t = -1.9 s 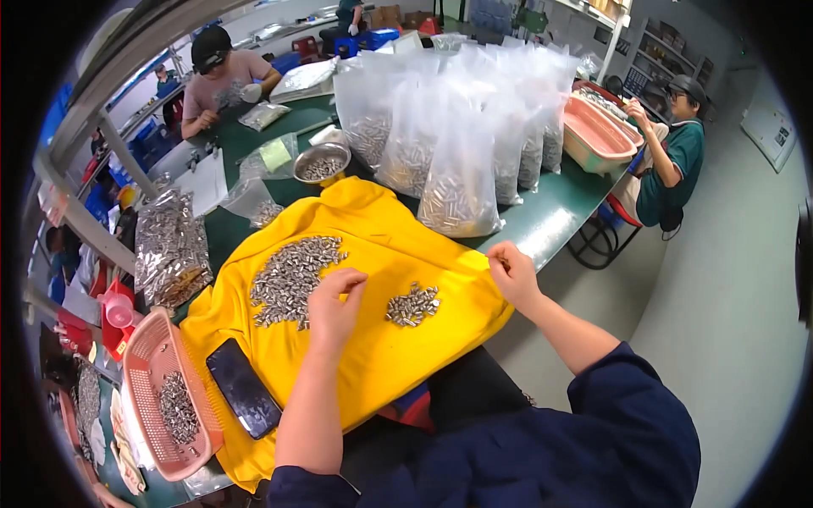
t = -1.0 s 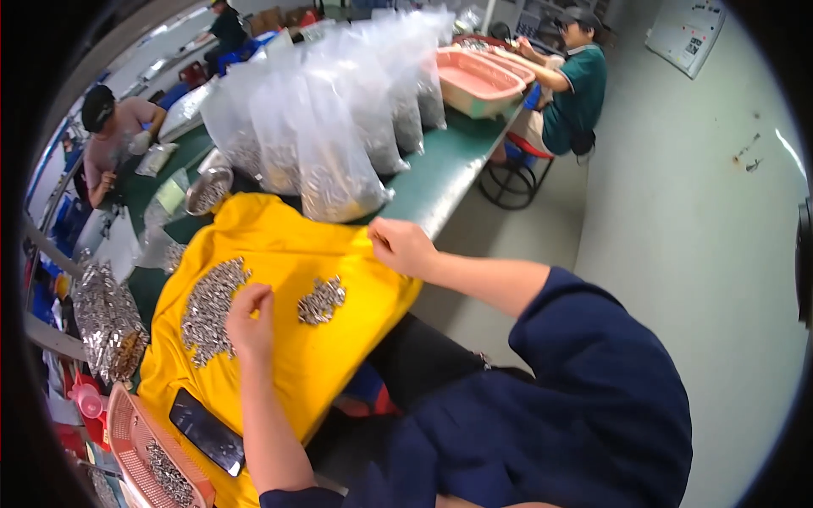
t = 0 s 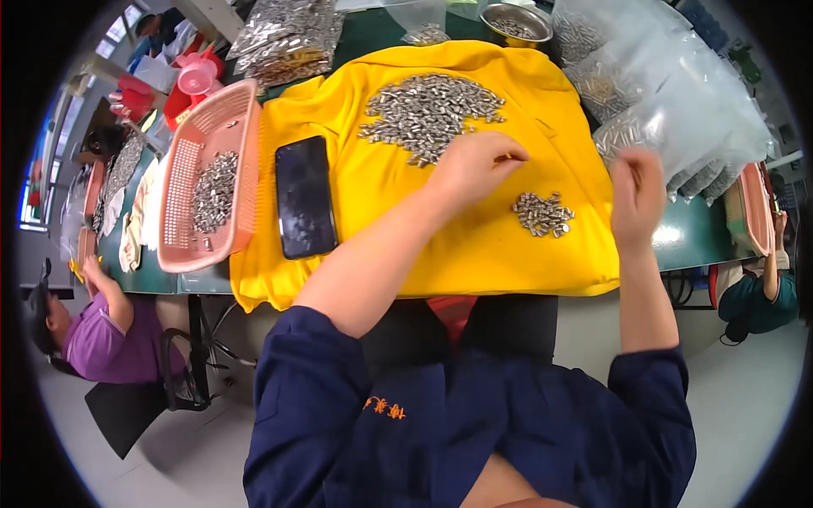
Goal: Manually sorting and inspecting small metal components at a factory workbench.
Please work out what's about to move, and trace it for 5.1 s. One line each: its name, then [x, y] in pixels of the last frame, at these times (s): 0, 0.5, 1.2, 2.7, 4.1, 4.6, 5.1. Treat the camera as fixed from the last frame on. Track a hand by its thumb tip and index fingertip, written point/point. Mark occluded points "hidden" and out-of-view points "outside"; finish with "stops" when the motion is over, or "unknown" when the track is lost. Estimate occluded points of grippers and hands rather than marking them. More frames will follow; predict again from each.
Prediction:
thin metal pin gauge: hidden [515, 144] [503, 147] [537, 102] [545, 103] stops
left hand: [514, 162]/[517, 155] [492, 149]/[494, 139] [489, 150]/[489, 144] [319, 180]/[271, 152] [415, 164]/[417, 159] stops
right hand: [618, 160]/[615, 152] [525, 146]/[523, 141] [507, 150]/[510, 144] [541, 105]/[542, 100] [550, 107]/[549, 104] stops

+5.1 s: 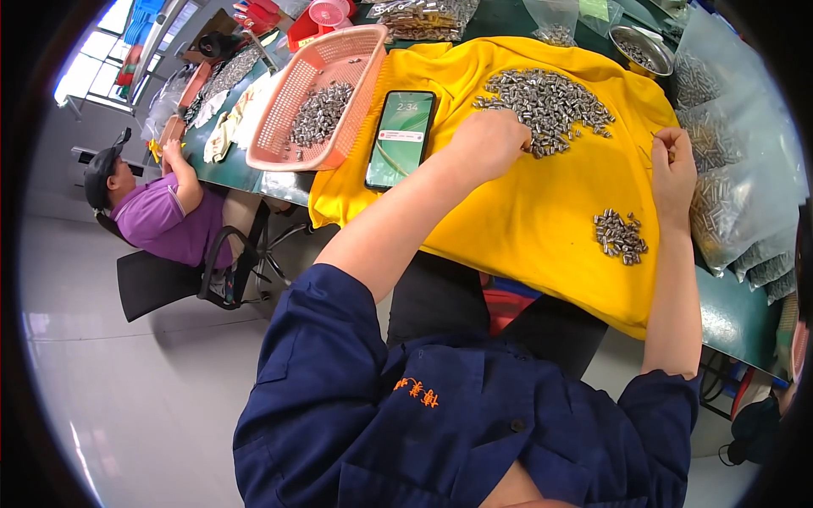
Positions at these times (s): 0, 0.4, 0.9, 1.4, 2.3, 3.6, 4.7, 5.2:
thin metal pin gauge: [654, 135] [654, 135] [660, 138] [636, 144] [637, 155] [628, 149] stops
small silver metal sleeve: hidden hidden [616, 135] [627, 144] [632, 154] [618, 147] hidden hidden
left hand: [519, 152]/[519, 146] [548, 136]/[548, 129] [610, 139]/[614, 129] [617, 145]/[623, 137] [621, 156]/[626, 150] [610, 142]/[615, 137] [596, 146]/[601, 138] [596, 142]/[603, 136]
right hand: [657, 140]/[658, 135] [656, 141]/[656, 136] [664, 147]/[664, 141] [641, 151]/[642, 146] [640, 156]/[644, 152] [635, 156]/[639, 151] [630, 159]/[635, 153] [625, 157]/[631, 150]

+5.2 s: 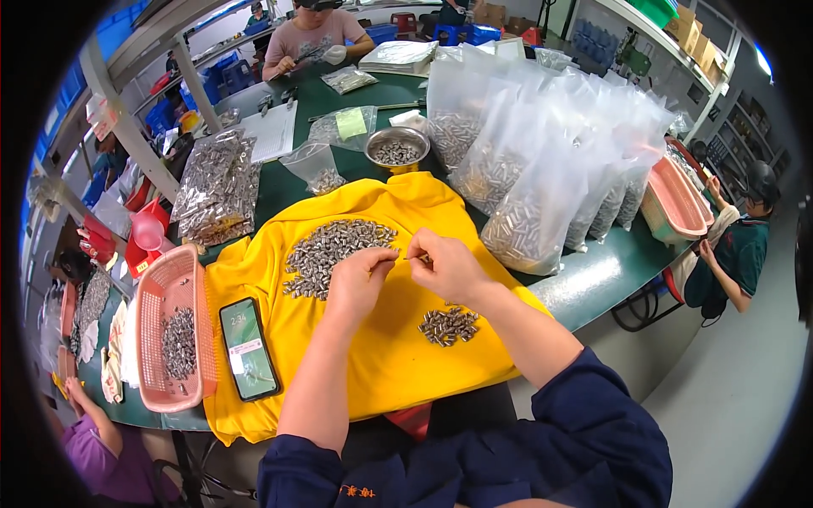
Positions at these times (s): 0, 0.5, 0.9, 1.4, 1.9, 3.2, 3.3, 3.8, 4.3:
thin metal pin gauge: [408, 258] [404, 257] [409, 263] [411, 260] [407, 256] [412, 262] [412, 262] [433, 240] [415, 261]
left hand: [386, 264]/[390, 254] [385, 256]/[388, 248] [393, 263]/[399, 254] [397, 260]/[401, 251] [397, 258]/[401, 248] [398, 267]/[401, 257] [399, 267]/[402, 257] [372, 253]/[373, 246] [398, 265]/[401, 255]
right hand: [412, 264]/[414, 253] [412, 260]/[411, 252] [417, 263]/[414, 259] [417, 261]/[416, 255] [413, 260]/[416, 251] [418, 265]/[419, 257] [418, 264]/[419, 256] [433, 246]/[434, 240] [425, 260]/[424, 255]

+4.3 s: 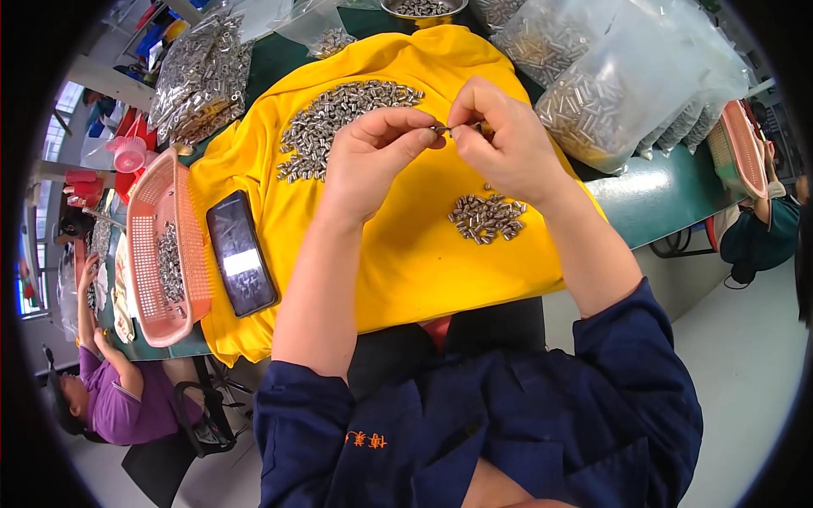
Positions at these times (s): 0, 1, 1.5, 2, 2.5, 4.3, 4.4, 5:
thin metal pin gauge: [450, 128] [446, 134] [463, 131] [480, 118] [460, 122] [443, 135] stops
left hand: [425, 134]/[430, 120] [430, 137]/[432, 125] [442, 141]/[446, 131] [452, 136]/[451, 129] [440, 120]/[444, 124] [429, 141]/[431, 130] [418, 136]/[421, 126] [417, 136]/[422, 123]
right hand: [463, 129]/[463, 121] [456, 139]/[460, 128] [478, 128]/[475, 125] [492, 119]/[489, 117] [477, 123]/[470, 119] [456, 139]/[458, 128] [461, 132]/[463, 123] [452, 139]/[452, 128]

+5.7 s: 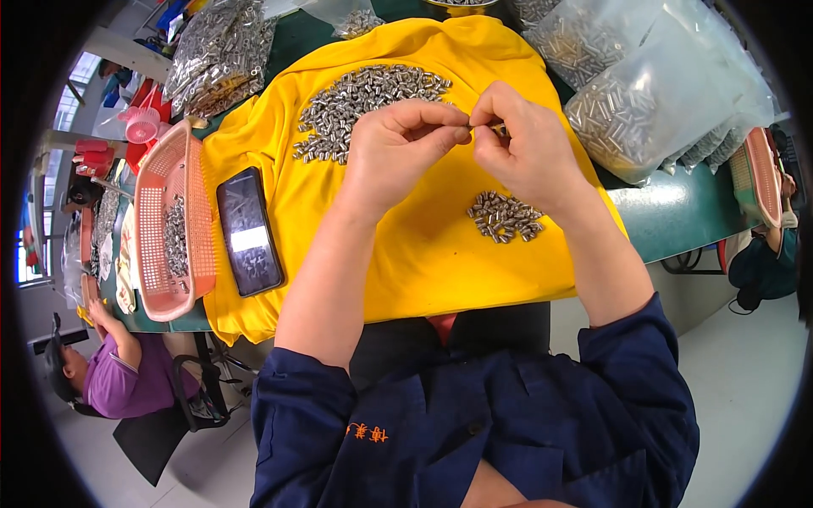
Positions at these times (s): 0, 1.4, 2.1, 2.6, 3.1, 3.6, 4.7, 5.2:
thin metal pin gauge: [473, 127] [476, 131] [474, 124] [469, 121] [476, 122] [471, 127] [487, 86] [488, 94]
left hand: [456, 132]/[459, 119] [456, 129]/[459, 120] [458, 126]/[460, 111] [448, 125]/[456, 111] [455, 125]/[458, 112] [454, 131]/[457, 117] [394, 147]/[391, 135] [400, 144]/[399, 132]
right hand: [481, 131]/[485, 121] [483, 133]/[490, 123] [483, 130]/[489, 120] [481, 127]/[484, 118] [487, 127]/[492, 116] [481, 133]/[487, 121] [497, 93]/[500, 86] [497, 98]/[500, 90]

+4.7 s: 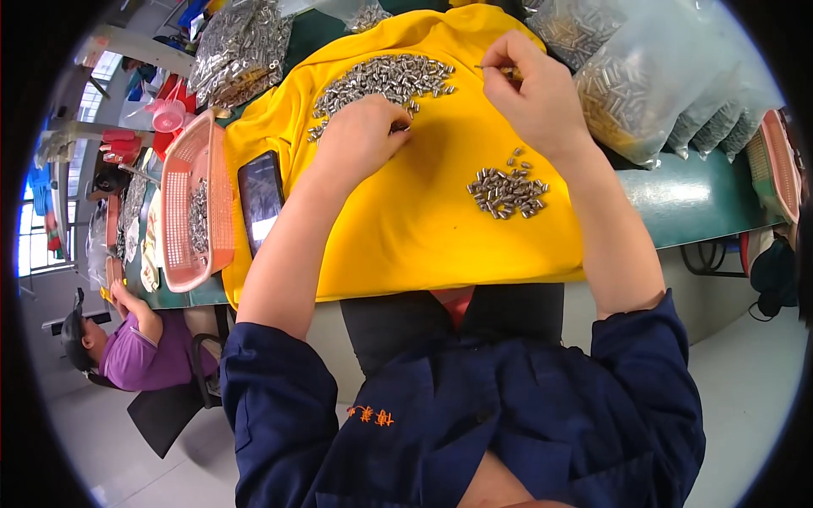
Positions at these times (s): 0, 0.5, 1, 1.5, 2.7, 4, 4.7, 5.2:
thin metal pin gauge: [481, 67] [484, 76] [461, 95] [438, 113] [437, 104] [457, 108] [481, 74] hidden
small silver metal sleeve: hidden hidden [446, 105] [417, 120] [414, 110] [453, 108] hidden hidden
left hand: [403, 131]/[401, 120] [409, 128]/[408, 117] [438, 107]/[441, 96] [409, 122]/[415, 109] [405, 111]/[409, 100] [442, 114]/[444, 100] [484, 162]/[488, 151] [455, 89]/[452, 82]
right hand: [491, 73]/[495, 67] [493, 79]/[495, 71] [476, 97]/[476, 91] [445, 119]/[449, 113] [447, 112]/[450, 102] [465, 110]/[466, 103] [493, 79]/[495, 72] [481, 78]/[490, 71]

